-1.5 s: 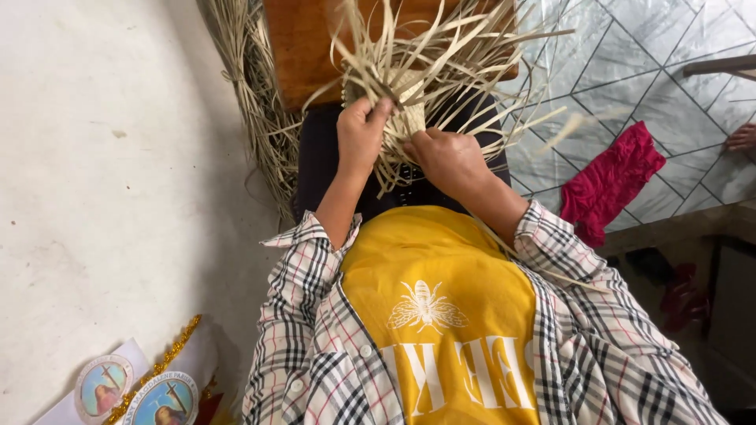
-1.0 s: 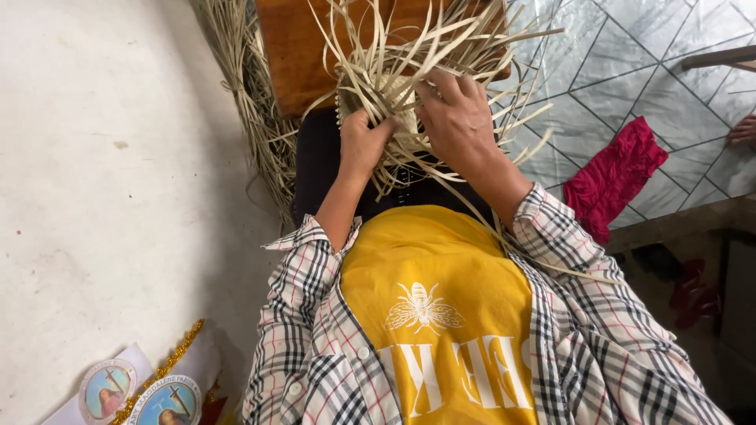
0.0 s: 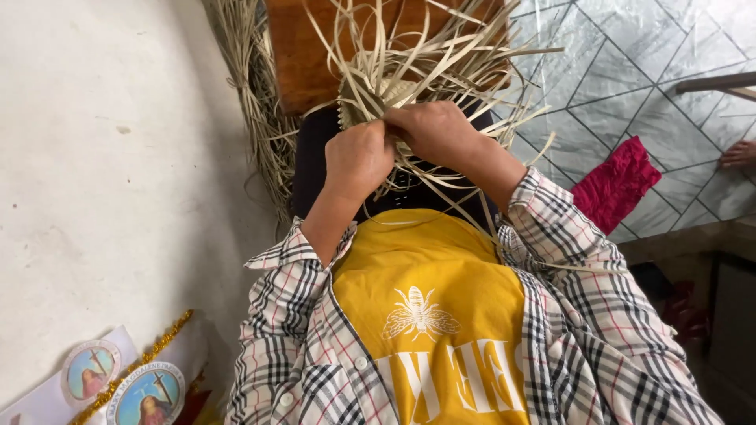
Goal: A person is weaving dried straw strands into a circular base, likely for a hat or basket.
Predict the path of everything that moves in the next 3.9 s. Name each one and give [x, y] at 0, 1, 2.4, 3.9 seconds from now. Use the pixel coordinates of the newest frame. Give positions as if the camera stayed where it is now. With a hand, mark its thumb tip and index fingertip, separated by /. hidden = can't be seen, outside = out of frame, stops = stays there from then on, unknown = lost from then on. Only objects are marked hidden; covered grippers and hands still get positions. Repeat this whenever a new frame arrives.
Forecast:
left hand: [385, 134]/[375, 151] [383, 120]/[384, 113] [379, 135]/[372, 150] [385, 134]/[371, 158]
right hand: [390, 128]/[385, 124] [401, 127]/[402, 130] [458, 173]/[465, 185] [402, 108]/[400, 107]

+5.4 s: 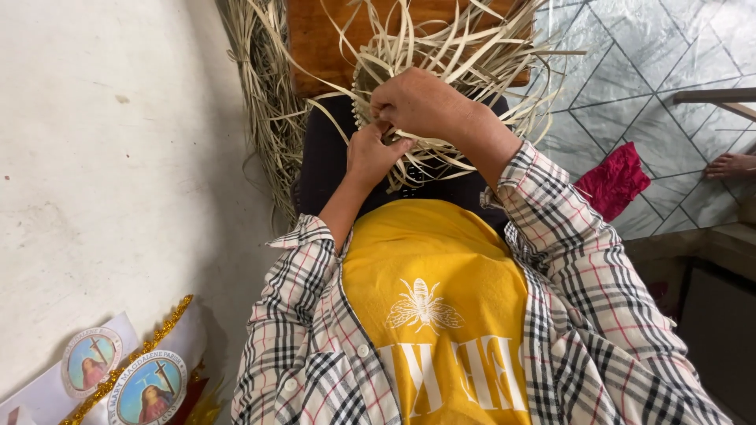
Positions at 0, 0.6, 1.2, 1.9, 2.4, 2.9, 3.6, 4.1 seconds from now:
left hand: [409, 143]/[395, 129] [407, 150]/[396, 153] [393, 134]/[390, 137] [398, 126]/[397, 144] [404, 127]/[383, 159] [403, 144]/[397, 153] [398, 137]/[402, 146] [396, 132]/[400, 133]
right hand: [385, 113]/[380, 119] [381, 104]/[381, 107] [384, 108]/[382, 116] [435, 139]/[446, 135] [415, 108]/[420, 117] outside [414, 169]/[425, 159] [432, 133]/[433, 133]

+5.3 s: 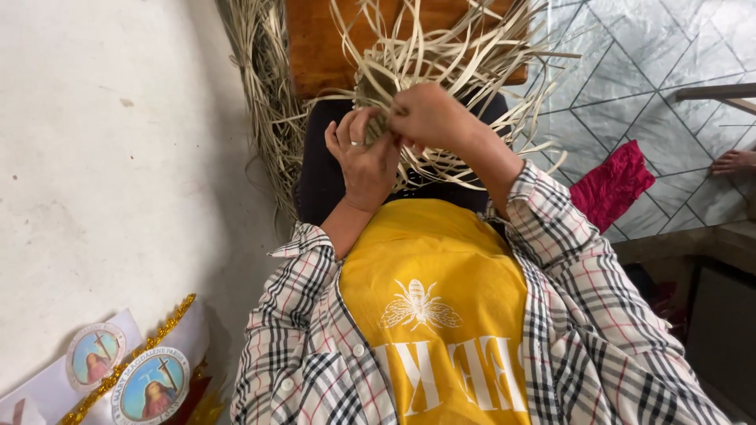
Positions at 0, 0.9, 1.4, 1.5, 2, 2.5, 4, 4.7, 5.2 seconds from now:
left hand: [399, 127]/[393, 142] [398, 134]/[396, 130] [399, 131]/[399, 132] [399, 131]/[400, 133] [393, 131]/[398, 133] [405, 138]/[398, 133] [408, 131]/[407, 128] [400, 126]/[397, 137] [404, 122]/[401, 123]
right hand: [393, 116]/[397, 130] [542, 87]/[621, 32] [422, 131]/[425, 132] [429, 126]/[422, 129] [411, 150]/[413, 146] [419, 99]/[428, 101] [429, 168]/[424, 158] [412, 146]/[415, 145] [414, 81]/[424, 61]

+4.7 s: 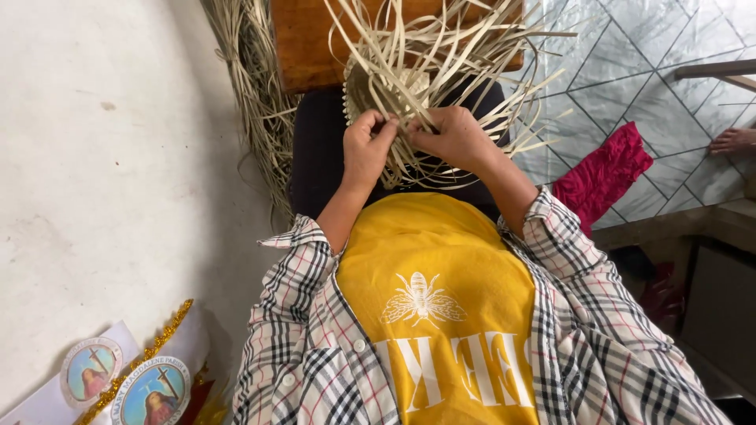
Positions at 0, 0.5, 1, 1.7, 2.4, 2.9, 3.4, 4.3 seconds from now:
left hand: [395, 119]/[392, 131] [399, 116]/[396, 116] [406, 123]/[397, 105] [404, 112]/[411, 117] [385, 110]/[392, 91] [407, 113]/[401, 111] [377, 75]/[379, 84] [404, 101]/[385, 127]
right hand: [407, 140]/[411, 139] [407, 73]/[417, 52] [390, 92]/[402, 85] [425, 144]/[432, 142] [409, 116]/[406, 113] [403, 62]/[388, 53] [416, 147]/[422, 142] [338, 169]/[347, 179]

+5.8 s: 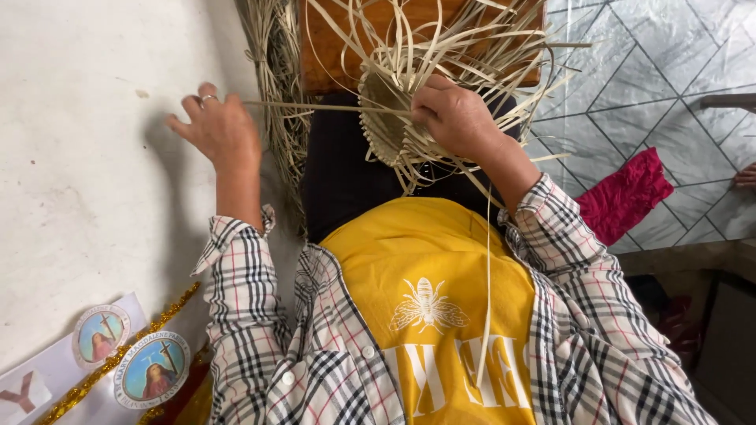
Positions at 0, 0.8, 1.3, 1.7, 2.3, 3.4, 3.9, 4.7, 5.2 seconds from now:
partly woven straw basket with loose strands: [399, 109] [401, 109] [400, 101] [400, 104] [407, 100] [403, 86] stops
left hand: [238, 104]/[240, 114] [222, 99]/[224, 105] [405, 116]/[406, 133] [398, 128]/[393, 142] [419, 119]/[421, 104] [414, 110]/[409, 113] [421, 123]/[406, 123] [417, 109]/[408, 115] [418, 116]/[397, 125]
right hand: [416, 113]/[421, 118] [418, 116]/[421, 122] [421, 141]/[433, 116] [470, 125]/[473, 120] [423, 141]/[458, 85] [399, 65]/[400, 50] [393, 69]/[390, 61] [398, 78]/[403, 66] [428, 82]/[434, 98]

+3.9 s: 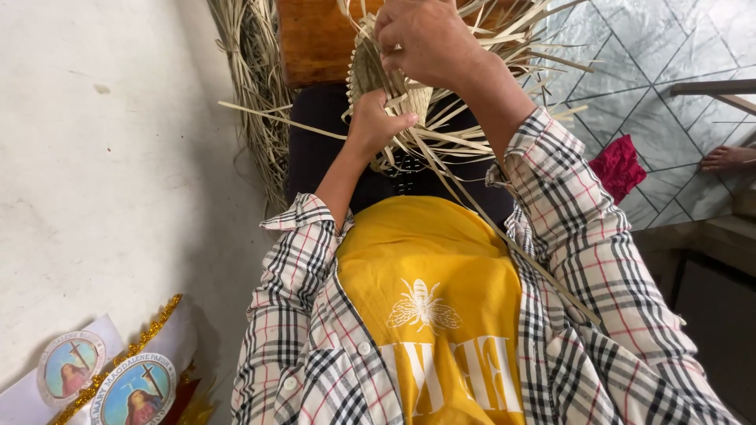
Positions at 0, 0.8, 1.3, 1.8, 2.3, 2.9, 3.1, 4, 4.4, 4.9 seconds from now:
left hand: [412, 118]/[396, 118] [408, 104]/[398, 110] [408, 111]/[387, 120] [415, 96]/[386, 116] [423, 109]/[408, 104] [410, 107]/[399, 117] [409, 109]/[404, 104] [402, 100]/[395, 121] [402, 121]/[402, 116] [404, 129]/[392, 124]
right hand: [382, 62]/[380, 54] [387, 71]/[392, 58] [420, 76]/[427, 93] [466, 133]/[460, 130] [444, 119]/[447, 113] [636, 14]/[622, 26] [602, 89]/[607, 100] [416, 121]/[424, 125] [404, 95]/[402, 95] [394, 91]/[395, 94]

